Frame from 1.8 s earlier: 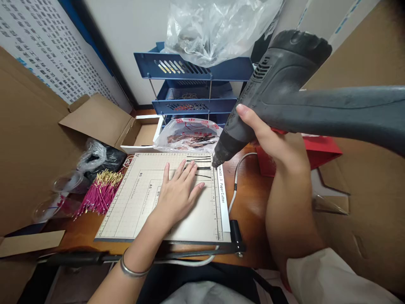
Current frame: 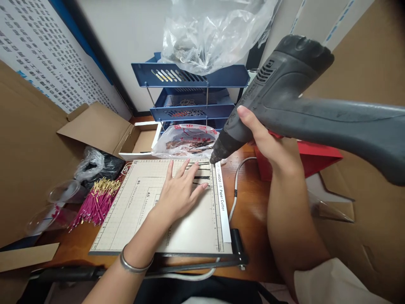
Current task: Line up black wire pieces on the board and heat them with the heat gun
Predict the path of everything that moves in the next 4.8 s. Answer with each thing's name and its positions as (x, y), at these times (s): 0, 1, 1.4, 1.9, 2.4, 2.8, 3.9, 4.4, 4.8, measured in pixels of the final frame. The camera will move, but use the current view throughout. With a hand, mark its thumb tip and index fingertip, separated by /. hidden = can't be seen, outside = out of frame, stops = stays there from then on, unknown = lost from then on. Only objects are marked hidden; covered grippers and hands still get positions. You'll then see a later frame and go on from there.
dark gray heat gun: (278, 93) (283, 92) (279, 95) (276, 93) (281, 93) (287, 94) (288, 119) (276, 148) (269, 140)
bunch of black wire pieces: (200, 175) (201, 174) (200, 176) (196, 176) (198, 177) (199, 178) (194, 184) stops
left hand: (207, 183)/(200, 164) (205, 180)/(198, 160) (204, 185)/(197, 166) (194, 169)/(187, 156) (193, 164)/(182, 149) (202, 187)/(196, 167) (179, 192)/(173, 205) (255, 226)/(255, 217) unknown
right hand: (244, 111)/(240, 107) (249, 110)/(245, 105) (249, 114)/(252, 100) (245, 112)/(243, 103) (248, 117)/(250, 104) (258, 116)/(260, 105) (259, 132)/(267, 116) (319, 127)/(264, 133) (291, 152)/(256, 141)

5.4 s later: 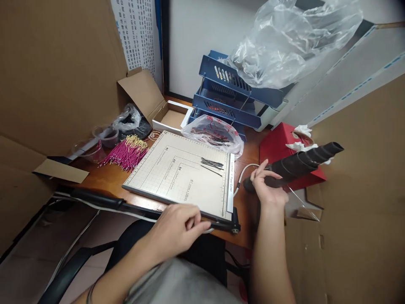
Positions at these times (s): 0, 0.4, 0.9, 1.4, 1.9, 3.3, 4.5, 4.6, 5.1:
bunch of black wire pieces: (212, 165) (216, 165) (214, 168) (212, 170) (211, 177) (212, 179) (210, 178) stops
left hand: (207, 221)/(192, 229) (212, 172)/(214, 159) (212, 173)/(205, 177) (203, 170)/(203, 172) (206, 176)/(202, 180) (209, 178)/(204, 179) (209, 178)/(204, 179) (209, 177)/(204, 178) (202, 178)/(203, 179)
right hand: (278, 178)/(265, 166) (281, 180)/(264, 167) (221, 186)/(218, 185) (210, 176)/(213, 178) (213, 183)/(214, 188) (215, 182)/(215, 187) (215, 182)/(211, 184) (214, 182)/(208, 183) (223, 187)/(222, 181)

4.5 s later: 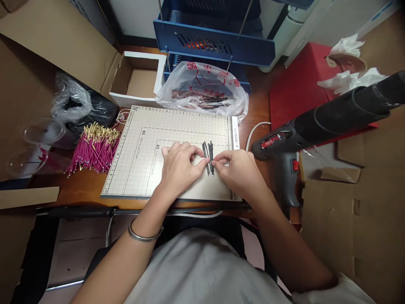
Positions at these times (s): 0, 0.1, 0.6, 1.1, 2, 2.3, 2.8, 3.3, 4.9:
bunch of black wire pieces: (209, 158) (207, 158) (206, 159) (202, 160) (203, 160) (201, 158) (202, 157) (177, 133) (218, 101)
left hand: (208, 157)/(201, 160) (206, 157)/(201, 160) (198, 161)/(200, 160) (197, 163)/(199, 160) (200, 169)/(204, 153) (197, 156)/(195, 157) (192, 158)/(191, 157) (167, 136)/(166, 140) (219, 104)/(217, 102)
right hand: (215, 162)/(211, 165) (214, 163)/(207, 164) (227, 166)/(224, 158) (220, 158)/(219, 154) (223, 166)/(226, 150) (233, 172)/(238, 154) (231, 176)/(240, 161) (230, 175)/(243, 161) (228, 173)/(238, 163)

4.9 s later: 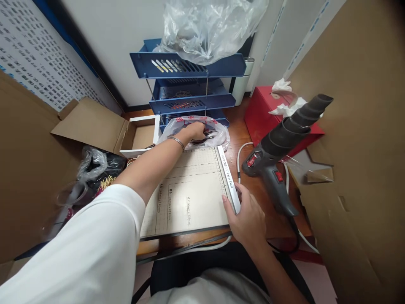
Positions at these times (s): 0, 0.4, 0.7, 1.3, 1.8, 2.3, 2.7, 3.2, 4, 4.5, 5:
bunch of black wire pieces: hidden hidden hidden hidden (208, 136) (204, 133) (214, 173) (206, 176) (199, 180) stops
left hand: (207, 138)/(206, 136) (205, 139)/(204, 138) (205, 138)/(203, 135) (202, 143)/(204, 143) (205, 142)/(205, 142) (202, 138)/(202, 140) (200, 177)/(202, 180) (203, 187)/(206, 177) (194, 197)/(196, 199) (196, 197)/(197, 193) (197, 197)/(198, 197)
right hand: (226, 196)/(235, 185) (227, 196)/(234, 185) (226, 195)/(234, 184) (227, 196)/(234, 185) (227, 196)/(234, 185) (227, 197)/(234, 185) (229, 192)/(230, 178) (219, 181)/(215, 174) (206, 187)/(205, 185) (205, 187)/(204, 189) (201, 194)/(199, 195)

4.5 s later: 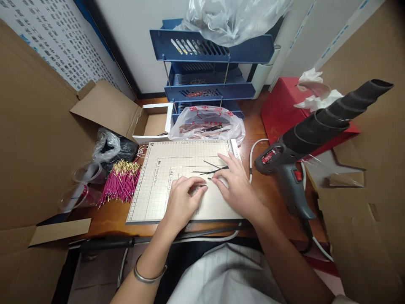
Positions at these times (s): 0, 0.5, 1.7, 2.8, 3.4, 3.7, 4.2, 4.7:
left hand: (204, 188)/(206, 184) (206, 188)/(207, 187) (204, 187)/(206, 191) (210, 135)/(211, 132) (210, 189)/(208, 171) (212, 191)/(211, 172) (213, 191)/(210, 173) (227, 230)/(227, 191)
right hand: (214, 179)/(213, 181) (211, 185)/(208, 187) (213, 189)/(209, 186) (239, 196)/(245, 185) (240, 195)/(244, 185) (242, 198)/(248, 189) (246, 201)/(250, 190) (260, 200)/(251, 199)

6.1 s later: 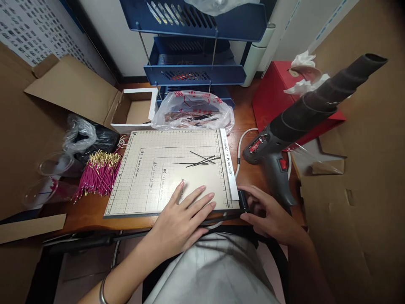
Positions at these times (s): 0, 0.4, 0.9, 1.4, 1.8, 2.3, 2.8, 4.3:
bunch of black wire pieces: (201, 160) (204, 161) (205, 164) (207, 161) (212, 163) (211, 164) (212, 158) (212, 155)
left hand: (209, 228)/(216, 204) (198, 170)/(199, 164) (198, 166)/(198, 169) (200, 168)/(199, 169) (212, 166)/(209, 164) (225, 188)/(213, 166) (223, 184)/(213, 161) (224, 180)/(214, 158)
right hand: (239, 211)/(235, 189) (223, 170)/(223, 164) (215, 158)/(213, 161) (215, 156)/(211, 159) (218, 158)/(216, 160) (220, 160)/(217, 150) (222, 158)/(216, 152) (220, 154)/(219, 156)

